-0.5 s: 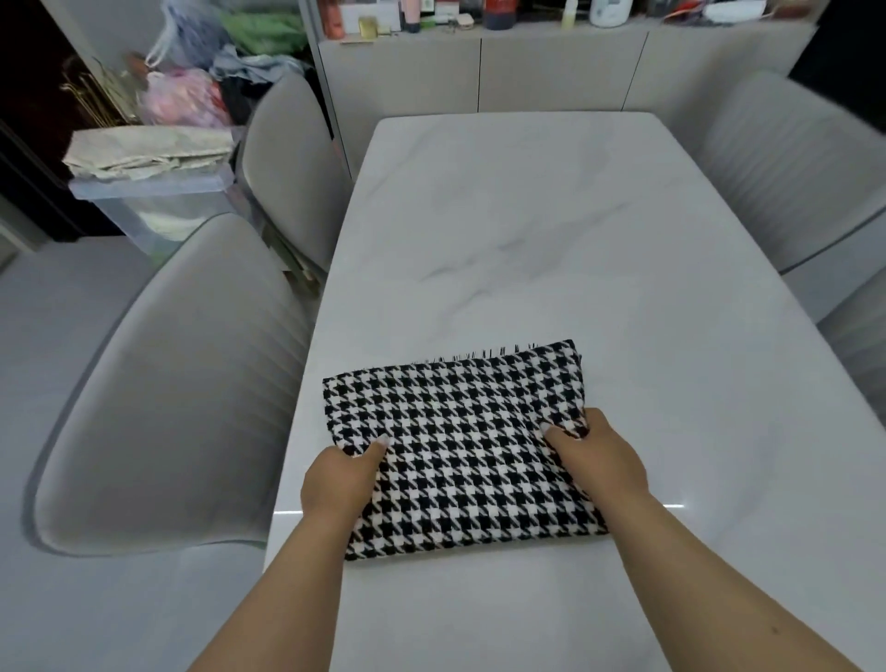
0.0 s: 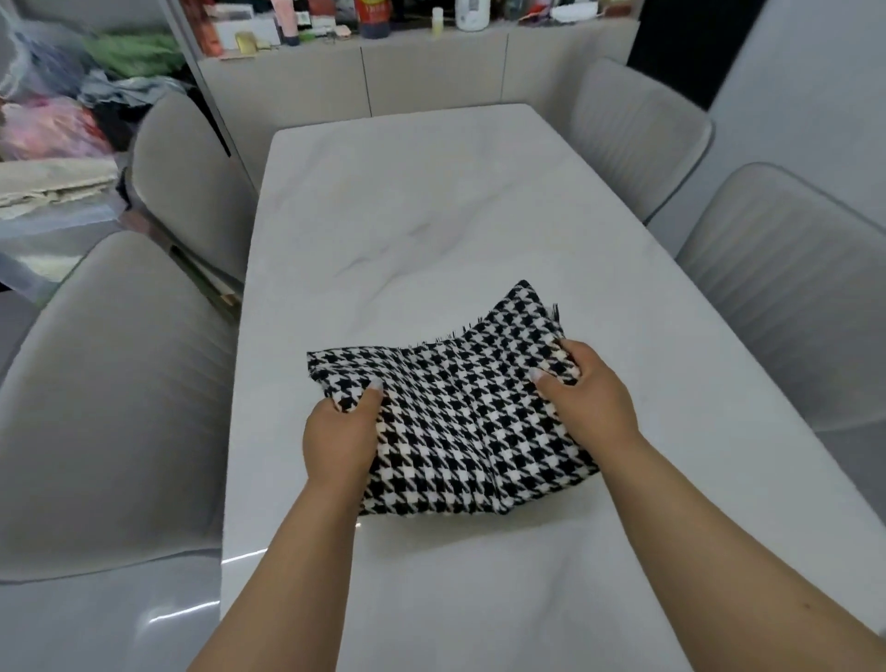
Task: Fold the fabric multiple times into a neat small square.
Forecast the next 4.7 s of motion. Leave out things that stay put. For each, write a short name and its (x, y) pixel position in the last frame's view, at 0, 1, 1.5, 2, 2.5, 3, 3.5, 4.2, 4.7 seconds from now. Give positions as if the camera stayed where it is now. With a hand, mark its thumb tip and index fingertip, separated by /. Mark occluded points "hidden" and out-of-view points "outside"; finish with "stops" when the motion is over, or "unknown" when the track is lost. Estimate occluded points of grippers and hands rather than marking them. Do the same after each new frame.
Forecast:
black and white houndstooth fabric: (464, 416) outside outside outside outside outside outside (811, 39) (717, 15)
left hand: (374, 381)/(363, 405) outside outside outside outside outside outside outside/(760, 31) outside/(663, 11)
right hand: (534, 365)/(558, 336) outside outside outside outside outside outside outside outside

